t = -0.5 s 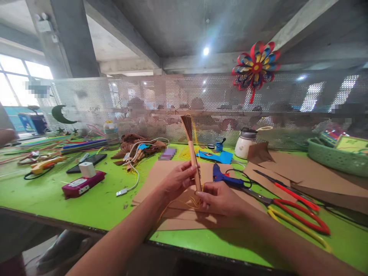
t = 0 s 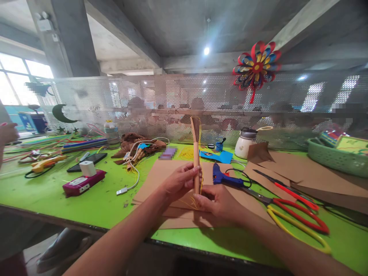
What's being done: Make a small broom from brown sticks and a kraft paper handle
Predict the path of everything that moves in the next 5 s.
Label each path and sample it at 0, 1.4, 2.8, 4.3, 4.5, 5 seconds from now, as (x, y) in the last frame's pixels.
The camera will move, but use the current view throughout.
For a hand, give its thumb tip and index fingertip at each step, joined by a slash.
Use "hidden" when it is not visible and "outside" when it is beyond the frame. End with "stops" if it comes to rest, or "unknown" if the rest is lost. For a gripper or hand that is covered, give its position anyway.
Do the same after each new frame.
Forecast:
small brown broom with kraft paper handle: (196, 156) (199, 151) (193, 154) (188, 160) (188, 160) (194, 158)
yellow string: (194, 202) (199, 202) (199, 204) (197, 206) (198, 207) (201, 208)
left hand: (200, 171)/(201, 171) (203, 176)/(203, 172) (202, 172)/(202, 172) (195, 165)/(198, 171) stops
right hand: (196, 198)/(201, 207) (197, 189)/(201, 197) (199, 189)/(198, 192) (198, 195)/(204, 203) (197, 197)/(203, 204) (199, 190)/(205, 197)

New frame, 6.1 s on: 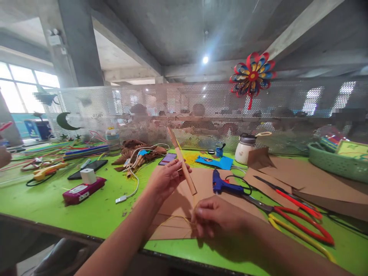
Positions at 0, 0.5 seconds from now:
small brown broom with kraft paper handle: (182, 162) (173, 159)
yellow string: (191, 222) (195, 242)
left hand: (183, 164)/(185, 162) (172, 158)/(175, 157)
right hand: (195, 212)/(196, 225) (200, 243)/(198, 270)

